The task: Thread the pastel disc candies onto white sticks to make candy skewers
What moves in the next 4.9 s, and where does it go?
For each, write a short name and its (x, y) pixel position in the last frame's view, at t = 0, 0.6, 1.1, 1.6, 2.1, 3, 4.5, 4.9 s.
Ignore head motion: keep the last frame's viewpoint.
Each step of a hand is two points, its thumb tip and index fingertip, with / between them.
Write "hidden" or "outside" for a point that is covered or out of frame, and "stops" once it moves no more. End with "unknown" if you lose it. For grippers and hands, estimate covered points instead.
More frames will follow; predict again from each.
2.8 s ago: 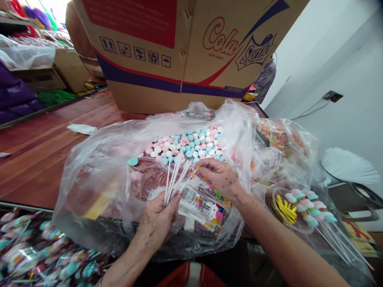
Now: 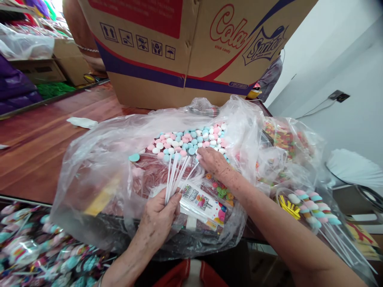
white skewer stick: (188, 176) (188, 176) (188, 177) (187, 178) (184, 179) (183, 180) (190, 183) (188, 184)
blue and pink disc candy: hidden (204, 155) (200, 160) (198, 162) (192, 166) (182, 183) (188, 186) (185, 188)
green ring candy: hidden hidden hidden hidden hidden hidden (205, 164) (191, 182)
right hand: (203, 158)/(198, 157) (202, 157)/(205, 155) (201, 158)/(203, 157) (199, 162)/(198, 158) (196, 167)/(187, 159) (213, 164)/(209, 167) (205, 166)/(205, 162) (193, 182)/(186, 180)

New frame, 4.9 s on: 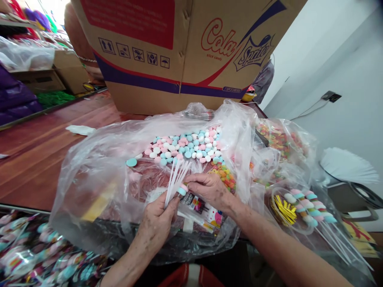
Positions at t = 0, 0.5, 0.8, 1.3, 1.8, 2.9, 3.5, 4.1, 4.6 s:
pink and white disc candy: hidden hidden hidden (204, 159) (199, 165) (198, 166) (198, 168) (192, 172) (186, 180)
left hand: (178, 198)/(174, 209) (176, 197)/(177, 200) (177, 197)/(177, 202) (177, 197)/(177, 205) (178, 197)/(179, 205) (179, 197)/(176, 208) (179, 198)/(175, 210) (178, 198)/(175, 209) (175, 197)/(172, 209)
right hand: (189, 184)/(182, 183) (210, 159)/(206, 157) (209, 156)/(207, 157) (204, 167)/(201, 164) (198, 171)/(199, 164) (197, 167)/(200, 162) (200, 170)/(195, 165) (194, 175)/(189, 169) (191, 179)/(182, 170)

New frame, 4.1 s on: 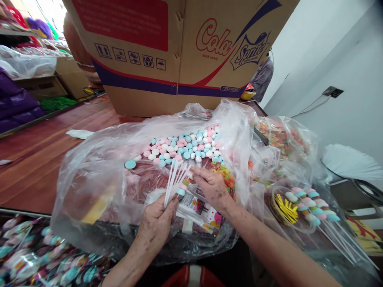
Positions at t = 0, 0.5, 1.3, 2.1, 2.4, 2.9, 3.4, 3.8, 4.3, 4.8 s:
pink and white disc candy: (190, 173) (184, 181) (184, 176) (186, 176) (190, 180) (190, 179) (186, 181) (185, 178) stops
orange ring candy: hidden hidden hidden hidden (201, 169) (197, 171) (192, 171) stops
blue and white disc candy: hidden hidden hidden hidden hidden hidden hidden hidden (199, 166) (201, 157)
right hand: (192, 176)/(187, 170) (189, 180)/(181, 171) (215, 169)/(213, 171) (215, 173)/(209, 174) (201, 169)/(200, 166) (199, 174)/(198, 170) (194, 179)/(187, 179) (199, 153)/(196, 152) (203, 167)/(201, 167) (203, 159)/(201, 157)

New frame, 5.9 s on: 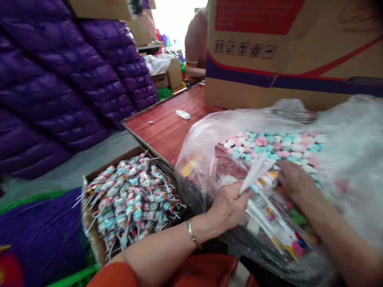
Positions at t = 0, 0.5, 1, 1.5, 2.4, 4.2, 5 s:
bunch of white sticks: (253, 174) (249, 169) (248, 170) (248, 170) (245, 170) (243, 165) (246, 169)
white skewer stick: (263, 183) (261, 177) (263, 176) (261, 174) (264, 174) outside hidden
blue and white disc candy: hidden (282, 162) (281, 163) (272, 163) (276, 167) hidden hidden
left hand: (251, 193)/(254, 201) (250, 187)/(246, 198) (250, 187)/(245, 198) (249, 187)/(245, 197) (251, 185)/(244, 198) (250, 181)/(244, 189) (257, 187)/(248, 195)
right hand: (276, 172)/(270, 172) (285, 160)/(284, 157) (284, 162)/(282, 157) (275, 168)/(267, 159) (271, 170)/(266, 162) outside (309, 183)/(299, 185)

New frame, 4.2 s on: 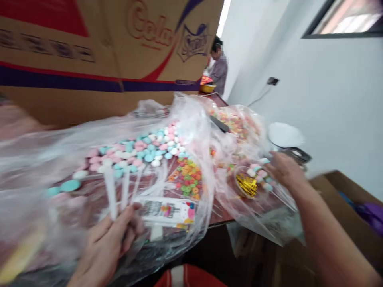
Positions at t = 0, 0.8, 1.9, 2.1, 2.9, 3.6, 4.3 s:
bunch of white sticks: (120, 194) (119, 199) (121, 197) (121, 196) (122, 197) (124, 198) (129, 199)
left hand: (131, 207)/(138, 215) (135, 210)/(134, 224) (136, 207)/(136, 213) (136, 207)/(136, 220) (137, 209)/(136, 222) (135, 209)/(136, 226) (137, 212)/(134, 232)
right hand: (265, 161)/(264, 154) (185, 167)/(183, 171) (215, 145)/(211, 144) (198, 164)/(194, 166) (175, 173)/(174, 175) (171, 179)/(171, 180) (160, 171)/(162, 168)

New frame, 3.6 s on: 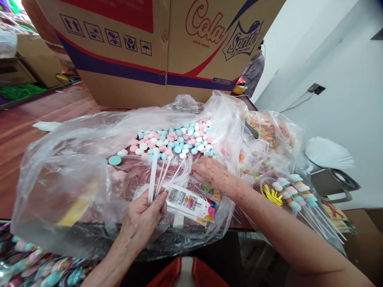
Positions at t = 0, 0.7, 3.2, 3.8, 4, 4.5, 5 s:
right hand: (196, 172)/(195, 173) (191, 162)/(192, 160) (186, 150)/(186, 151) (185, 156)/(182, 157) (185, 155)/(183, 155) (181, 159)/(178, 160) (180, 160)/(174, 162)

